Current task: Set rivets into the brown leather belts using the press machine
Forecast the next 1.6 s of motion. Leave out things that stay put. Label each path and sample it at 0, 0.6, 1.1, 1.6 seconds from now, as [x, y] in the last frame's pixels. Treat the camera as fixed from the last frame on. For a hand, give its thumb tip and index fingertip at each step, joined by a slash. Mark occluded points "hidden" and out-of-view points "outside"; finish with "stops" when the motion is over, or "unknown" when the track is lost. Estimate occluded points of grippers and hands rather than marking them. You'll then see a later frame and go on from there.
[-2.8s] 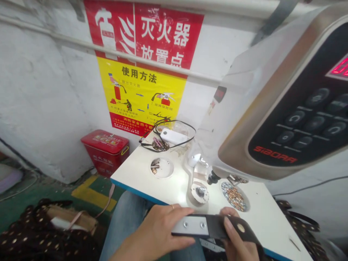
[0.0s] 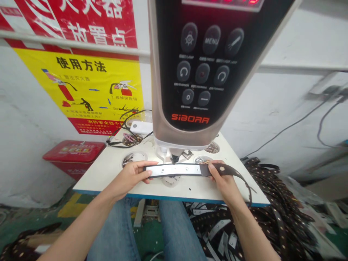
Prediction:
brown studded leather belt: [200, 170] [202, 169] [207, 172] [216, 168]
right hand: [209, 163]/[209, 165] [213, 162]/[212, 164] [220, 165]/[220, 167] [230, 163]/[228, 166]

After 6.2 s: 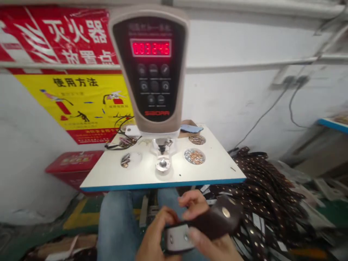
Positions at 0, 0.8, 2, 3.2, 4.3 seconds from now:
brown studded leather belt: [204, 226] [172, 157] [177, 159] [187, 155] [198, 154]
left hand: [182, 242]/[176, 233] [150, 171]/[150, 156] [159, 171]/[159, 157] [151, 171]/[152, 155] [154, 156]/[155, 155]
right hand: [193, 228]/[186, 214] [170, 152]/[169, 156] [177, 151]/[177, 155] [192, 146]/[192, 151] [204, 147]/[206, 152]

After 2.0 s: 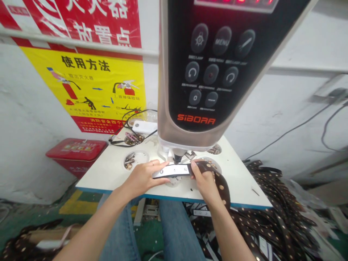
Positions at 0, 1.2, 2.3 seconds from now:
brown studded leather belt: [190, 169] [205, 167] [222, 170]
left hand: [167, 178]/[169, 162] [160, 180]/[162, 159] [167, 164]/[165, 160]
right hand: [193, 160]/[191, 164] [215, 158]/[210, 162] [230, 162]/[229, 167]

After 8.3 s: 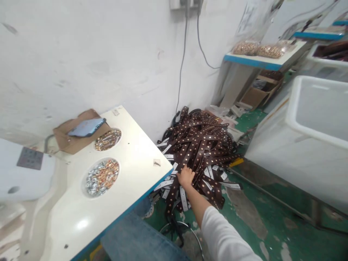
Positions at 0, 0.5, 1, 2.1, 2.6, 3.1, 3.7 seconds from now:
brown studded leather belt: [177, 187] outside outside outside [27, 247] outside [34, 237]
right hand: [175, 170]/[181, 165] outside/[165, 239] outside outside/[35, 252] outside/[36, 224] outside outside/[11, 243]

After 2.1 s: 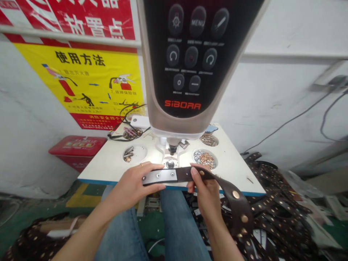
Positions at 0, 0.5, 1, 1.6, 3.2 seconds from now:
brown studded leather belt: [188, 174] [184, 160] [190, 172] [188, 158] [195, 158]
left hand: [163, 183]/[165, 167] [163, 169]/[163, 154] [169, 185]/[169, 162] [159, 169]/[161, 154] [163, 168]/[163, 151]
right hand: [191, 167]/[188, 165] [186, 154]/[185, 153] [180, 170]/[178, 165] [180, 153]/[177, 154] unknown

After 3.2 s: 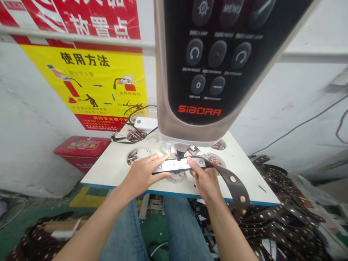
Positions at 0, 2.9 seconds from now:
brown studded leather belt: [202, 162] [227, 167]
left hand: [169, 173]/[169, 154] [174, 165]/[174, 160]

